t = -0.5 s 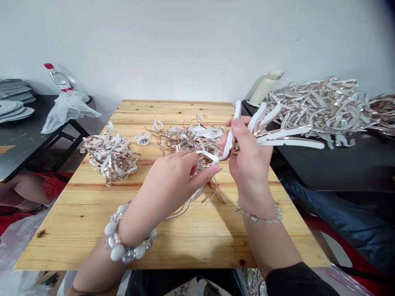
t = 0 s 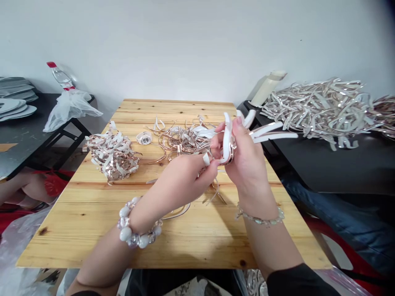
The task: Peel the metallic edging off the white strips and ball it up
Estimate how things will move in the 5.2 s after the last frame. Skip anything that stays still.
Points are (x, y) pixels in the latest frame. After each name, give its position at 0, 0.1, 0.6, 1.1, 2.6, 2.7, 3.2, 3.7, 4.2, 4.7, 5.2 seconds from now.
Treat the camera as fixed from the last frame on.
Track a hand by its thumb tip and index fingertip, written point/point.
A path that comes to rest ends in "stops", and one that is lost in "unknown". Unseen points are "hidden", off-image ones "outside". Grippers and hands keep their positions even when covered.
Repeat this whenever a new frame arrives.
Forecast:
bunch of white strips with metallic edging: (250, 134) (247, 134) (244, 138) (246, 136) (277, 137) (287, 137) (274, 137) (286, 132) (300, 141) (244, 147) (229, 141)
white strip with metallic edging: (226, 148) (214, 142) (210, 145) (220, 151) (255, 128) (259, 126) (254, 136) (256, 140) (229, 154) (198, 147) (203, 156)
left hand: (216, 164)/(209, 181) (210, 154)/(209, 176) (214, 159)/(206, 172) (223, 177)/(216, 186) (190, 156)/(180, 165) (168, 134)/(169, 151) (213, 158)/(211, 151) (215, 162)/(213, 170) (200, 147)/(199, 152) (177, 131)/(179, 140) (193, 137)/(195, 142)
right hand: (240, 113)/(216, 132) (241, 117)/(208, 137) (213, 127)/(211, 139) (221, 124)/(220, 134) (291, 109)/(294, 120) (299, 108)/(309, 118) (272, 106)/(265, 121) (273, 107)/(263, 116) (276, 155)/(256, 168) (215, 159)/(206, 162) (195, 143)/(191, 139)

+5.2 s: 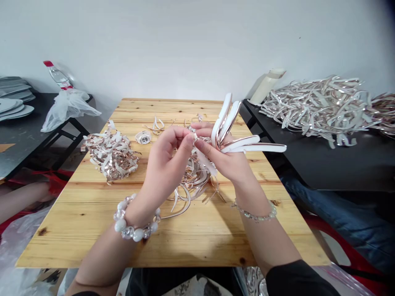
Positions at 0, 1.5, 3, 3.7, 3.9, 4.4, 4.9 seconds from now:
bunch of white strips with metallic edging: (228, 140) (243, 137) (241, 144) (237, 145) (234, 148) (243, 142) (237, 137)
white strip with metallic edging: (202, 155) (210, 129) (218, 131) (216, 128) (216, 127) (221, 131) (221, 137)
right hand: (194, 142)/(190, 138) (237, 116)/(236, 129) (209, 138)/(211, 167) (209, 137)/(208, 163) (205, 142)/(205, 165) (211, 136)/(210, 153) (225, 120)/(217, 129)

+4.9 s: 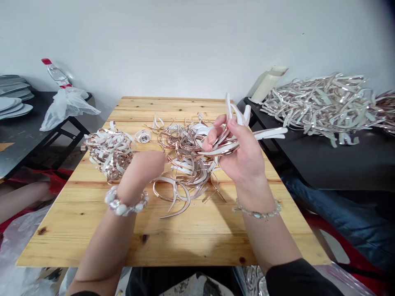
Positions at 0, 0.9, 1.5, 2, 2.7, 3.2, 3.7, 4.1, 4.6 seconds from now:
bunch of white strips with metallic edging: (239, 136) (217, 139) (241, 135) (241, 137) (246, 140) (222, 145) (230, 139) (231, 137) (235, 134)
long curved white strip with metallic edging: hidden (184, 119) (231, 116) (237, 119) (240, 125) (209, 107) (196, 136) (201, 139) (216, 147)
left hand: (166, 161)/(162, 168) (183, 146)/(183, 150) (186, 151)/(180, 169) (204, 157)/(209, 168) (205, 156)/(210, 170) (194, 143)/(205, 154) (190, 150)/(181, 161) (193, 154)/(185, 166) (208, 180)/(200, 192)
right hand: (227, 118)/(218, 127) (196, 133)/(201, 151) (212, 126)/(221, 142) (208, 129)/(216, 149) (214, 126)/(223, 149) (223, 115)/(229, 133) (193, 141)/(195, 145) (200, 136)/(202, 144) (213, 126)/(215, 137)

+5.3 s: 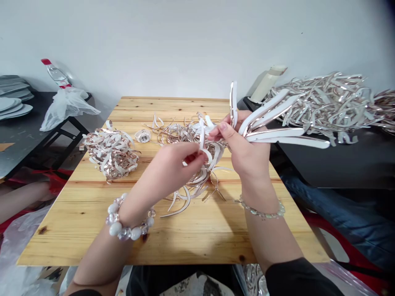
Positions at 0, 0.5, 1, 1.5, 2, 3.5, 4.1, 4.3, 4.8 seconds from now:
bunch of white strips with metallic edging: (256, 130) (233, 135) (233, 141) (231, 150) (257, 147) (264, 141) (272, 141) (277, 141) (289, 137)
long curved white strip with metallic edging: (202, 141) (200, 127) (188, 126) (197, 141) (198, 141) (187, 135) (186, 137) (192, 135) (191, 134)
left hand: (203, 157)/(197, 168) (197, 145)/(202, 148) (196, 135)/(208, 137) (177, 127)/(191, 127) (209, 144)/(220, 142) (180, 126)/(190, 134) (169, 115)/(171, 122) (190, 135)/(183, 125) (178, 129)/(182, 123)
right hand: (218, 125)/(222, 125) (197, 138)/(205, 139) (197, 141)/(206, 140) (226, 134)/(236, 136) (244, 132)/(256, 135) (249, 126)/(265, 128) (254, 128)/(274, 129) (261, 126)/(284, 128) (276, 123)/(298, 123)

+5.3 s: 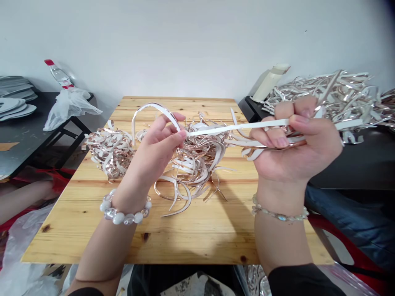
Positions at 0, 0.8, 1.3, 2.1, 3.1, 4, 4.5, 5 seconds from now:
bunch of white strips with metallic edging: (296, 136) (300, 136) (295, 132) (241, 136) (240, 136) (240, 136) (244, 134) (240, 134)
long curved white strip with metallic edging: (191, 133) (180, 122) (83, 102) (183, 132) (201, 135) (217, 133) (217, 130) (207, 131)
left hand: (186, 134)/(184, 119) (157, 117)/(143, 100) (117, 106)/(97, 89) (194, 136)/(205, 145) (196, 159)/(192, 168) (169, 138)/(172, 138) (209, 159)/(206, 165) (208, 164)/(213, 161)
right hand: (284, 123)/(309, 125) (290, 125)/(315, 121) (306, 114)/(332, 122) (212, 136)/(204, 136) (207, 136)/(208, 140) (222, 122)/(211, 129) (223, 121)/(209, 131) (209, 131)/(201, 142)

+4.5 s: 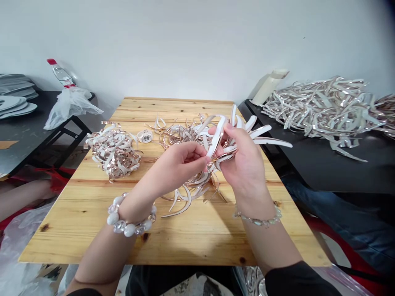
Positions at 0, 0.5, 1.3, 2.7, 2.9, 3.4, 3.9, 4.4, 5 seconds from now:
bunch of white strips with metallic edging: (246, 136) (242, 136) (239, 137) (249, 137) (249, 137) (250, 137) (250, 136) (250, 136) (254, 136)
long curved white strip with metallic edging: (219, 132) (209, 132) (209, 137) (217, 134) (217, 134) (219, 134) (220, 134) (219, 134) (224, 134)
left hand: (211, 160)/(207, 166) (210, 165)/(214, 162) (214, 167)/(217, 166) (219, 166)/(225, 165) (220, 168)/(228, 166) (226, 167)/(223, 165) (221, 170)/(221, 168) (223, 169)/(223, 167) (207, 149)/(209, 160)
right hand: (225, 123)/(211, 132) (211, 133)/(203, 144) (212, 134)/(206, 146) (218, 137)/(214, 148) (218, 135)/(215, 147) (220, 136)/(217, 148) (221, 134)/(219, 149) (220, 133)/(218, 151) (224, 132)/(216, 144)

